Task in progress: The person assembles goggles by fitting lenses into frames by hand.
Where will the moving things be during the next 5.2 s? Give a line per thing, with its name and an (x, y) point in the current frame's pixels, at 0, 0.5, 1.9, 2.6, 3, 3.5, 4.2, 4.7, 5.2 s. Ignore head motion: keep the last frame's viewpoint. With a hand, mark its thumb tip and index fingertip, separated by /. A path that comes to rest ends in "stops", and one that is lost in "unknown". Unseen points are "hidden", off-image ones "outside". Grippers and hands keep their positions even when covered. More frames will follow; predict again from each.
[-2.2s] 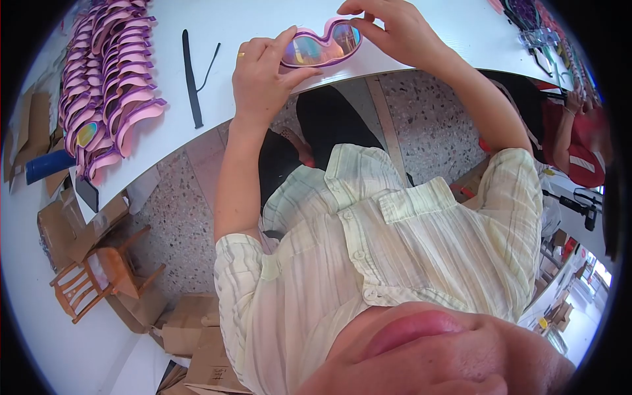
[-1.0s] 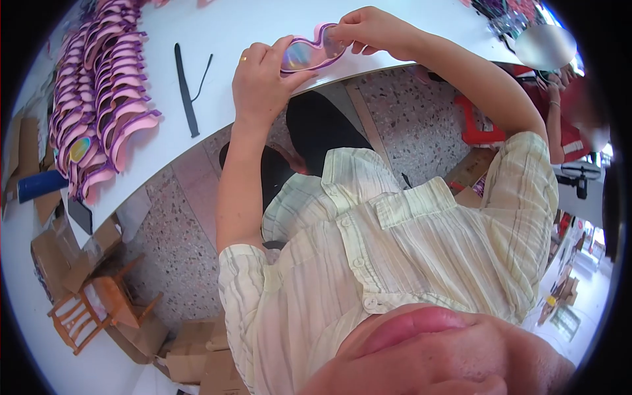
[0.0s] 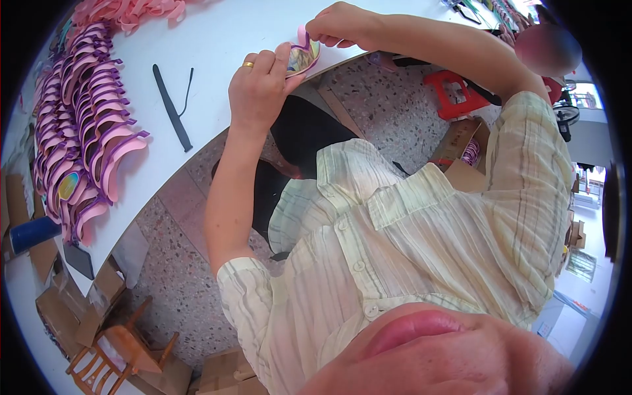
purple and pink goggles with mirrored lens: (304, 55) (295, 52) (302, 57) (293, 63) (297, 62) (295, 61) (292, 57) (289, 59) (298, 57)
left hand: (300, 78)/(287, 46) (285, 71)/(269, 38) (297, 80)/(276, 43) (286, 85)/(269, 47) (291, 84)/(275, 48) (289, 84)/(273, 46) (291, 78)/(270, 47) (286, 76)/(269, 46) (286, 76)/(274, 40)
right hand: (308, 32)/(318, 40) (318, 27)/(314, 22) (329, 58)/(313, 28) (314, 47)/(316, 40) (327, 48)/(329, 40) (310, 36)/(303, 34) (312, 33)/(309, 30) (304, 46)/(312, 38) (319, 30)/(308, 32)

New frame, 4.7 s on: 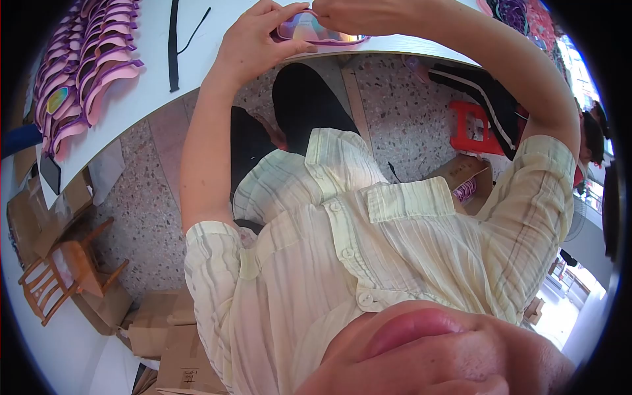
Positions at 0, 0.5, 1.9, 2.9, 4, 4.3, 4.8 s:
purple and pink goggles with mirrored lens: (318, 31) (328, 31) (342, 35) (339, 32) (326, 23) (325, 27) (316, 26)
left hand: (306, 46)/(302, 9) (307, 46)/(309, 5) (341, 10)/(331, 13) (347, 11)/(330, 9) (316, 13)/(304, 17) (310, 16)/(300, 11) (311, 18)/(302, 6)
right hand: (340, 22)/(352, 17) (363, 12)/(352, 10) (357, 28)/(359, 18) (349, 17)/(345, 9) (346, 14)/(344, 7) (333, 10)/(330, 3) (332, 10)/(333, 1)

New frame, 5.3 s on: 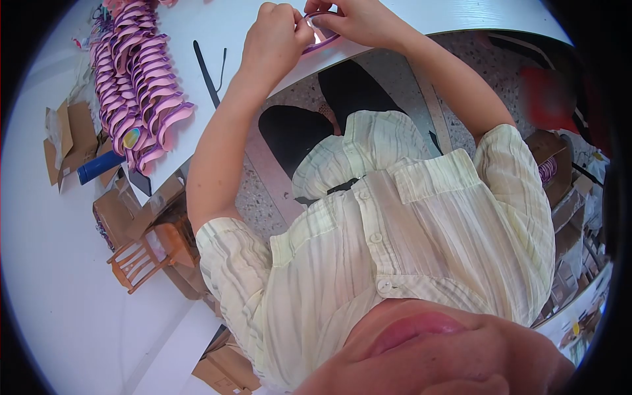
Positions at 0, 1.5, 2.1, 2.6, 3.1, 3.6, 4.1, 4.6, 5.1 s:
purple and pink goggles with mirrored lens: (314, 33) (315, 45) (316, 44) (323, 44) (339, 44) (327, 39) (320, 44) (322, 64) (321, 85)
left hand: (300, 24)/(291, 23) (315, 65)/(286, 32) (319, 63)/(291, 30) (329, 63)/(308, 29) (336, 67)/(310, 31) (331, 61)/(301, 26) (329, 66)/(295, 31) (325, 85)/(296, 43) (328, 105)/(304, 65)
right hand: (319, 19)/(314, 10) (325, 17)/(326, 14) (342, 22)/(336, 15) (322, 32)/(319, 24) (354, 21)/(349, 14) (352, 28)/(345, 20) (340, 51)/(322, 22) (343, 81)/(321, 34) (329, 107)/(316, 68)

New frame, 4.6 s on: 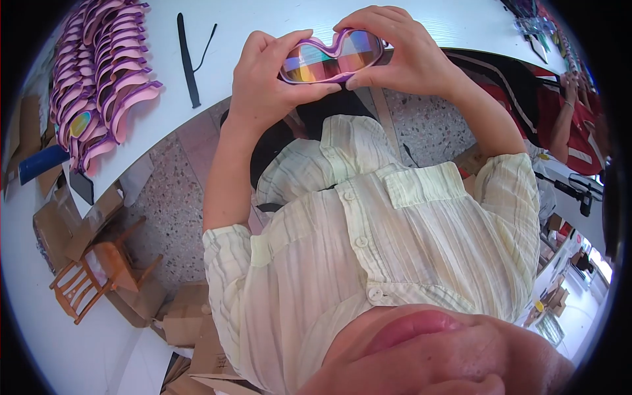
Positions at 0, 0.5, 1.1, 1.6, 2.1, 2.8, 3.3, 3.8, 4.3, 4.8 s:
purple and pink goggles with mirrored lens: (332, 60) (335, 80) (314, 76) (330, 81) (302, 65) (313, 30) (318, 41) (322, 49) (319, 57) (301, 21)
left hand: (324, 84)/(309, 32) (331, 105)/(314, 58) (325, 89)/(316, 57) (324, 108)/(304, 62) (308, 98)/(273, 52) (306, 69)/(289, 35) (315, 73)/(296, 29) (323, 76)/(298, 38) (319, 86)/(296, 48) (297, 30)/(292, 1)
right hand: (353, 82)/(344, 29) (347, 104)/(342, 60) (331, 92)/(330, 63) (340, 106)/(330, 47) (332, 59)/(333, 30) (333, 46)/(327, 6) (344, 59)/(341, 47) (355, 58)/(358, 48) (342, 60)/(330, 32) (315, 25)/(308, 6)

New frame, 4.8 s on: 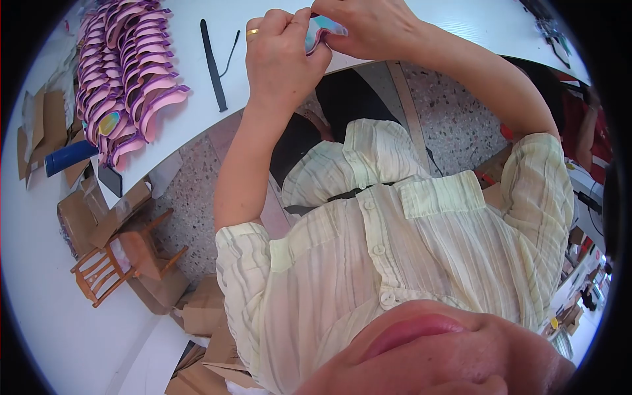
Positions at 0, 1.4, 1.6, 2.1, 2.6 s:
purple and pink goggles with mirrored lens: (320, 31) (343, 58) (339, 60) (333, 63) (326, 78)
left hand: (316, 40)/(309, 11) (342, 80)/(319, 47) (341, 87)/(313, 41) (324, 98)/(298, 52) (327, 101)/(295, 67)
right hand: (333, 34)/(326, 15) (351, 74)/(348, 33) (351, 75)/(352, 32) (355, 76)/(356, 30) (344, 91)/(345, 49)

